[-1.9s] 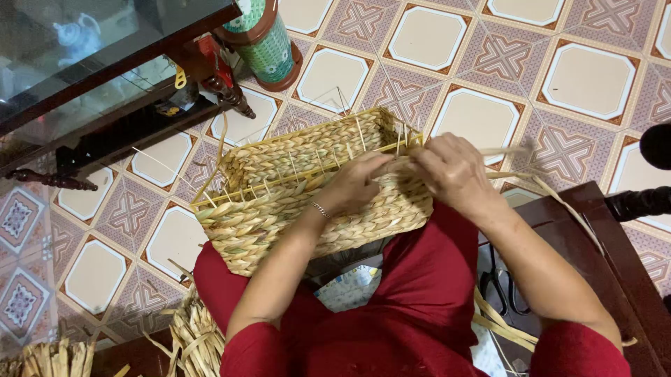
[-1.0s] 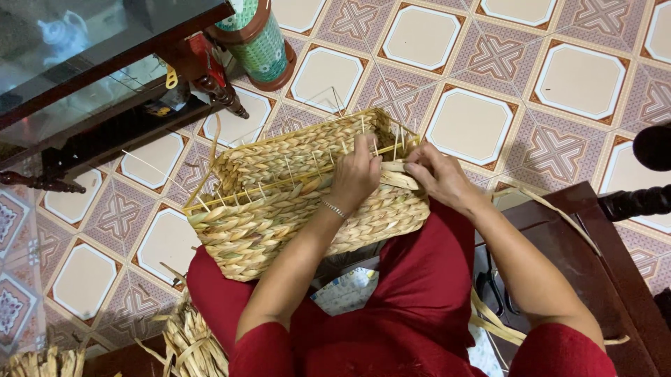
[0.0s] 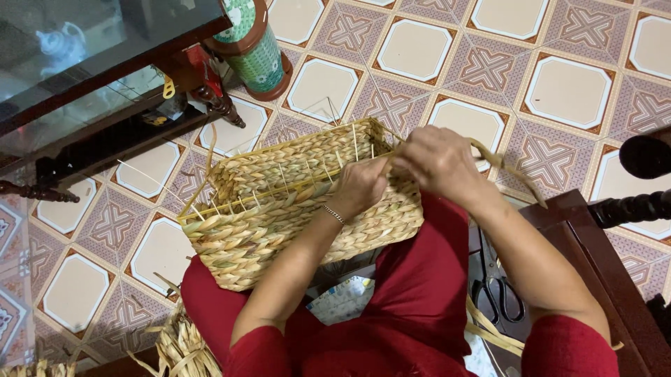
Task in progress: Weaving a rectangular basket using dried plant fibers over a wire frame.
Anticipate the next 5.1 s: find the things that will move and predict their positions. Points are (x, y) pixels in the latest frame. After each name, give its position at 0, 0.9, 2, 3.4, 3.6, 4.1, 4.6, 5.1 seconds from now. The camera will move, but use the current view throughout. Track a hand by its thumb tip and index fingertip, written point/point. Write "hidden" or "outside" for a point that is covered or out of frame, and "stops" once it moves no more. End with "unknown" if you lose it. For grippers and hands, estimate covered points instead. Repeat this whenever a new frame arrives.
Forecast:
long golden fiber strand: hidden hidden hidden (495, 195) (441, 163) (422, 115) (423, 114) (441, 44)
left hand: (379, 170)/(391, 159) (386, 174)/(378, 177) (386, 179)/(400, 158) (396, 161)/(398, 156) (401, 171)/(403, 154) (397, 160)/(394, 148) (401, 180)/(397, 159) (402, 182)/(400, 183)
right hand: (397, 154)/(407, 153) (397, 170)/(416, 165) (426, 169)/(428, 162) (425, 194)/(434, 183) (442, 161)/(451, 157) (410, 156)/(411, 152) stops

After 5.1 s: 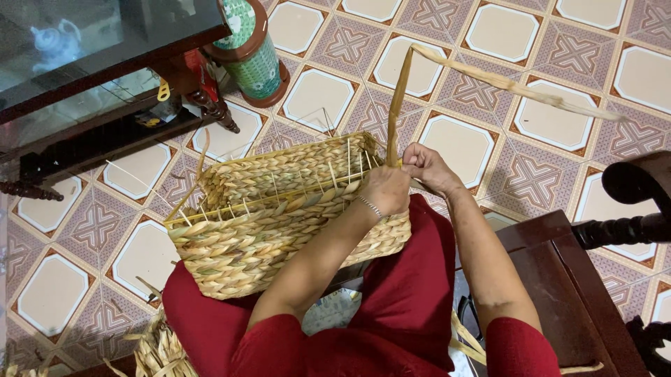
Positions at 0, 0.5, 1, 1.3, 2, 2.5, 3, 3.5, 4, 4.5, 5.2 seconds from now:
rectangular woven basket: (289, 215) (291, 210) (288, 211) (291, 211) (288, 213) (290, 212) (293, 211) (291, 212) (285, 205) (304, 233) (304, 246)
long golden fiber strand: (440, 60) (454, 132) (364, 226) (314, 233) (338, 187) (458, 176) (426, 170) (422, 184) (359, 194) (298, 298) (320, 303)
short grayish fiber strand: hidden hidden hidden (402, 176) (402, 178) (438, 183) (424, 181) (388, 163) (331, 136) (211, 231) (253, 272)
left hand: (396, 193)/(393, 194) (403, 176)/(386, 150) (395, 162)/(393, 159) (379, 170)/(379, 164) (377, 177)/(377, 167) (397, 184)/(400, 173) (396, 171)/(402, 155) (407, 163)/(406, 158) (291, 157)/(277, 143) (168, 258)/(155, 247) (225, 272)/(229, 263)
right hand: (401, 168)/(405, 162) (407, 163)/(414, 158) (407, 160)/(408, 161) (417, 157)/(413, 153) (406, 162)/(406, 152) (516, 172)/(501, 177) (431, 189)/(431, 186) (412, 164)/(409, 168) (401, 167)/(409, 153) (390, 222)/(394, 211) (369, 265)/(393, 228)

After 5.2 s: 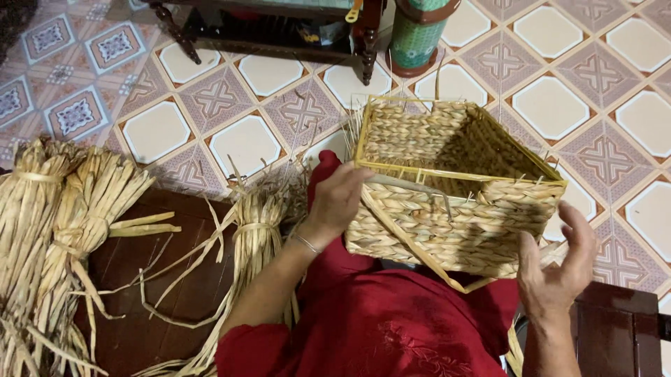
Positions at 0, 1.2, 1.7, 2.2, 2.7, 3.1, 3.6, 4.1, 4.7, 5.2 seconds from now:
rectangular woven basket: (451, 191) (450, 185) (452, 186) (442, 184) (428, 184) (423, 188) (426, 188) (436, 191) (447, 195) (446, 189)
long golden fiber strand: (417, 249) (409, 244) (412, 245) (381, 238) stops
short grayish fiber strand: (409, 185) (410, 177) (399, 182) (384, 180) (380, 178) (376, 174) (378, 176) (405, 190) (405, 190) (410, 192)
long tan fiber strand: hidden hidden hidden hidden hidden hidden (257, 254) (247, 265) (369, 276) (449, 194)
left hand: (364, 177)/(371, 172) (386, 181)/(386, 161) (384, 185)/(374, 184) (388, 164)/(376, 143) (235, 221)/(231, 218) (258, 248)/(246, 250) (253, 248)/(253, 248) (232, 278)/(225, 291) (365, 250)/(365, 249) (382, 187)/(381, 178)
right hand: (521, 229)/(571, 207) (433, 169)/(434, 177) (412, 183)/(430, 185) (396, 207)/(391, 180) (409, 197)/(393, 184) (408, 193)/(396, 183) (414, 194)/(396, 183) (402, 223)/(400, 221) (411, 233)/(400, 234) (472, 203)/(471, 201)

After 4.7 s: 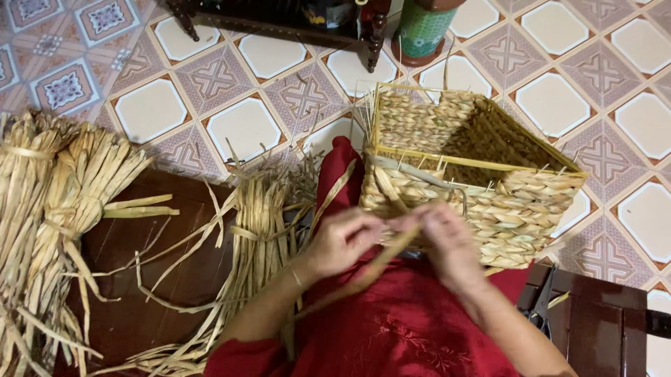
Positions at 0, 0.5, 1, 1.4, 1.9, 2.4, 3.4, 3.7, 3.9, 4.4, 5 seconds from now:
long golden fiber strand: (392, 194) (392, 194) (392, 194) (400, 209) (424, 177) (428, 175) (459, 191) (571, 225) (569, 224) (540, 211) (512, 198)
short grayish fiber strand: (421, 175) (425, 175) (401, 170) (448, 185) (437, 193) (426, 201) (432, 194) hidden hidden hidden hidden
long tan fiber strand: (383, 257) (468, 178) (496, 196) (500, 203) (469, 213) (441, 223) (439, 205) (443, 167) (435, 182) (490, 202) (549, 194)
left hand: (379, 231)/(379, 230) (398, 169)/(399, 159) (392, 184)/(384, 184) (403, 157)/(416, 134) (399, 196)/(419, 165) (403, 187)/(396, 187) (414, 169)/(410, 164) (414, 171)/(419, 159) (405, 170)/(410, 174) (422, 186)/(421, 181) (421, 195)/(424, 182)
right hand: (427, 215)/(415, 217) (491, 187)/(490, 185) (402, 171)/(419, 179) (396, 219)/(417, 205) (439, 178)/(450, 174) (434, 176)/(464, 182) (449, 221)/(450, 206) (471, 184)/(462, 164) (454, 177)/(460, 169) (526, 232)/(533, 208) (641, 225)/(651, 222)

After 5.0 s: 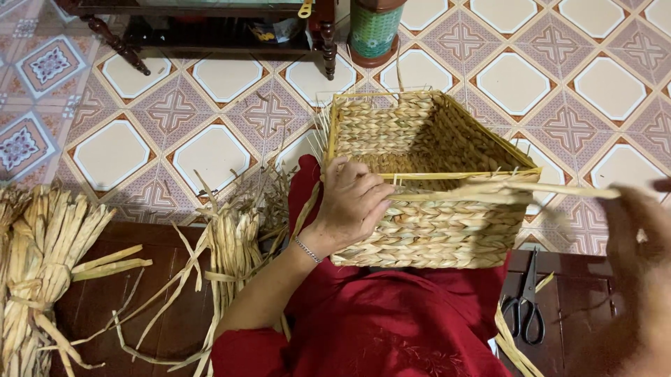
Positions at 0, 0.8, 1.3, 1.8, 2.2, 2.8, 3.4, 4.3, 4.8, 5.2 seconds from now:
rectangular woven basket: (430, 182) (424, 177) (422, 169) (423, 168) (426, 171) (431, 175) (428, 169) (432, 170) (432, 169) (438, 169)
long golden fiber strand: (477, 196) (480, 210) stops
long tan fiber strand: (514, 186) (416, 230) (412, 229) (401, 228) (395, 230) (403, 212) (392, 192) (377, 187) (408, 177) (446, 152)
left hand: (391, 203)/(392, 191) (380, 199)/(373, 200) (379, 199)/(372, 199) (345, 168)/(348, 171) (375, 185)/(407, 155) (379, 175)/(367, 179) (370, 144)/(360, 156) (390, 170)/(349, 177) (417, 166)/(404, 180) (430, 174)/(431, 164)
right hand: (606, 205)/(615, 201) (387, 199)/(395, 193) (381, 199)/(403, 198) (386, 201)/(394, 199) (382, 212)/(391, 204) (390, 220)/(401, 212) (388, 219)/(390, 202) (379, 201)/(385, 178) (390, 206)/(396, 201) (395, 204)/(398, 200)

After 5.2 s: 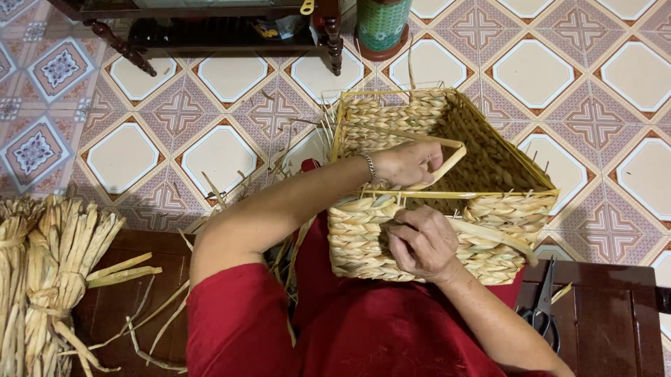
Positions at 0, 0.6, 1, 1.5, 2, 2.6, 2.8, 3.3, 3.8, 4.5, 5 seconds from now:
rectangular woven basket: (437, 188) (430, 184) (426, 186) (429, 191) (429, 198) (417, 193) (417, 191) (413, 191) (415, 190) (432, 192) (431, 190)
long golden fiber strand: (488, 232) (488, 232) (431, 207) (418, 209) (427, 211) (473, 236) (473, 231) (437, 218) (485, 199) (516, 213) (509, 226)
long tan fiber strand: (451, 157) (449, 169) (425, 177) (415, 206) (427, 216) (502, 238) (529, 241) (284, 244) (220, 263) (278, 291) (278, 291)
left hand: (434, 182)/(435, 169) (394, 192)/(395, 194) (400, 190)/(409, 192) (381, 180)/(393, 140) (377, 194)/(378, 170) (393, 212)/(394, 201) (388, 206)/(384, 199) (366, 199)/(362, 204) (362, 201)/(358, 206) (358, 148)/(362, 150) (409, 182)/(428, 174)
right hand: (392, 225)/(394, 224) (406, 243)/(402, 237) (433, 206)/(439, 192) (427, 210)/(436, 209) (441, 209)/(455, 218) (554, 244)/(565, 219) (536, 215)/(568, 182) (407, 226)/(419, 217) (405, 180)/(426, 177) (417, 185)/(438, 189) (426, 177)/(433, 178)

